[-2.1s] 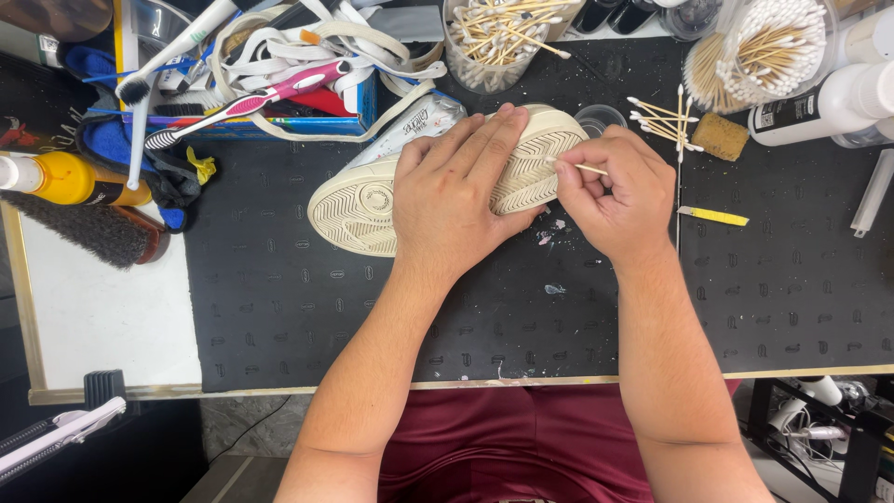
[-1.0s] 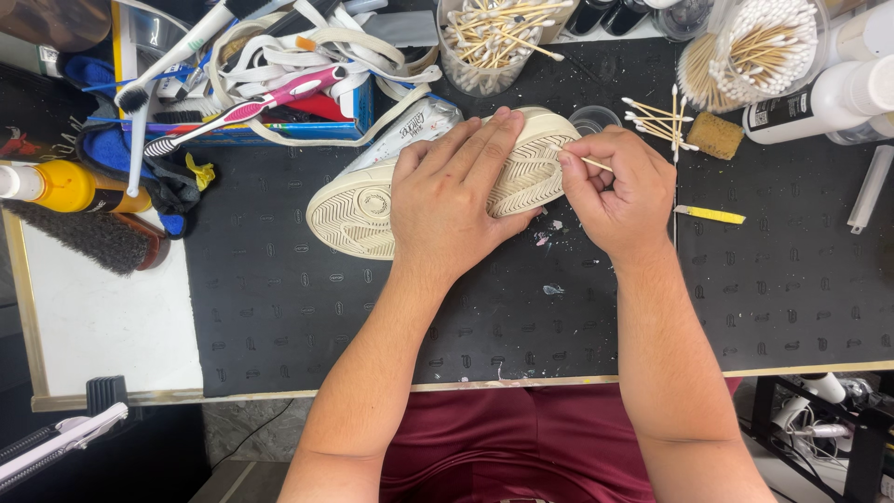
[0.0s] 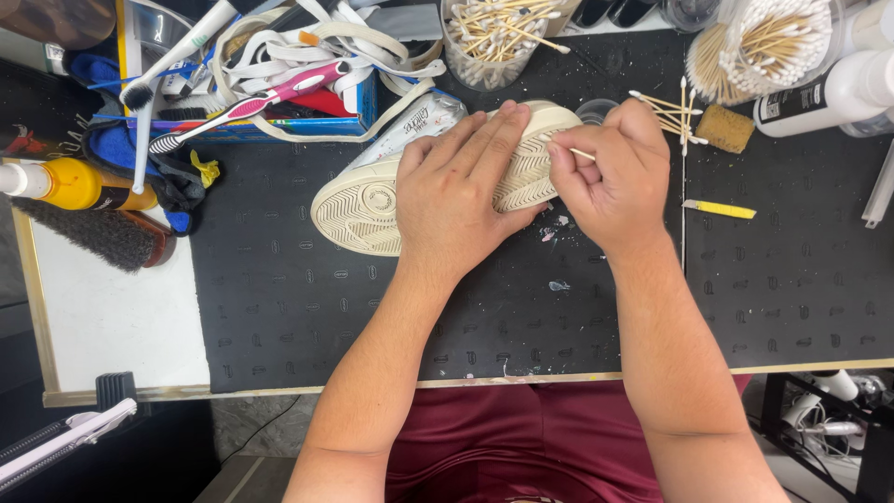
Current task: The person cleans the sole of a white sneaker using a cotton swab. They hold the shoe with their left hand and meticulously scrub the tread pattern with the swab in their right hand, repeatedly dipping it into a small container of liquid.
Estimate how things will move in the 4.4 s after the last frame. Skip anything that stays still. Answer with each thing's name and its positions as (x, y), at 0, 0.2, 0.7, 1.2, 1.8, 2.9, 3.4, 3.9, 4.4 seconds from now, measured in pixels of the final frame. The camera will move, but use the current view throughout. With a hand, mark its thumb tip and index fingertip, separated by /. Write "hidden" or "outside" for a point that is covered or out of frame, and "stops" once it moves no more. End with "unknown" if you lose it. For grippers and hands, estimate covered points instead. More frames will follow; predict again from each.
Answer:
wooden cotton swab: (574, 149) (586, 155) (580, 153) (586, 150) (590, 154) (592, 148) (622, 131) (618, 147) (582, 153)
right hand: (557, 147)/(566, 144) (562, 147)/(573, 142) (557, 146)/(567, 142) (561, 142)/(575, 138) (565, 150)/(579, 144) (582, 141)/(593, 139) (608, 138)/(611, 132) (598, 140)/(607, 133) (561, 148)/(570, 145)

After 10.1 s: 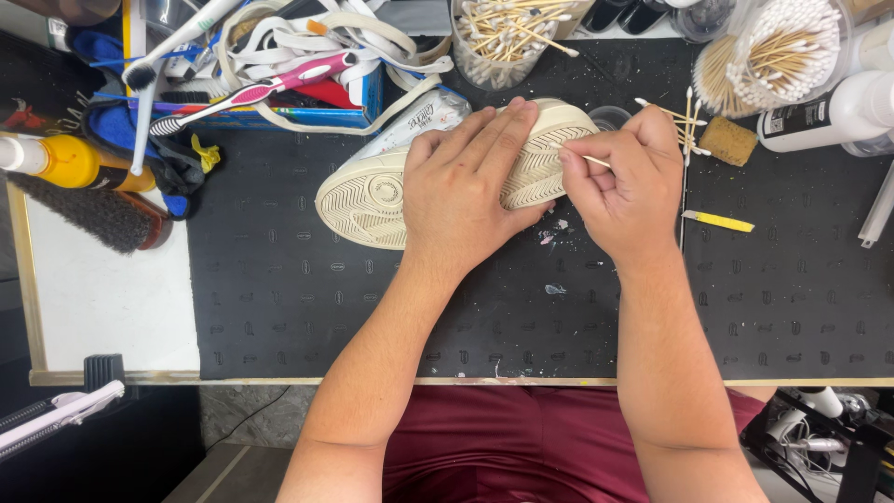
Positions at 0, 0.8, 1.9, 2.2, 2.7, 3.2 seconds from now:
white sneaker with cream sole: (451, 170) (461, 170) (467, 180) (470, 176) stops
wooden cotton swab: (585, 158) (718, 148) (673, 136) (656, 123) (632, 135) (628, 149)
left hand: (542, 201)/(530, 103) (551, 214)/(537, 96) (556, 202)/(554, 104) (558, 202)/(552, 104) (557, 207)/(553, 100) (557, 201)/(553, 96)
right hand: (557, 152)/(568, 147) (701, 140)/(720, 136) (644, 122)/(657, 91) (633, 125)/(642, 116) (617, 136)/(636, 135) (619, 151)/(639, 150)

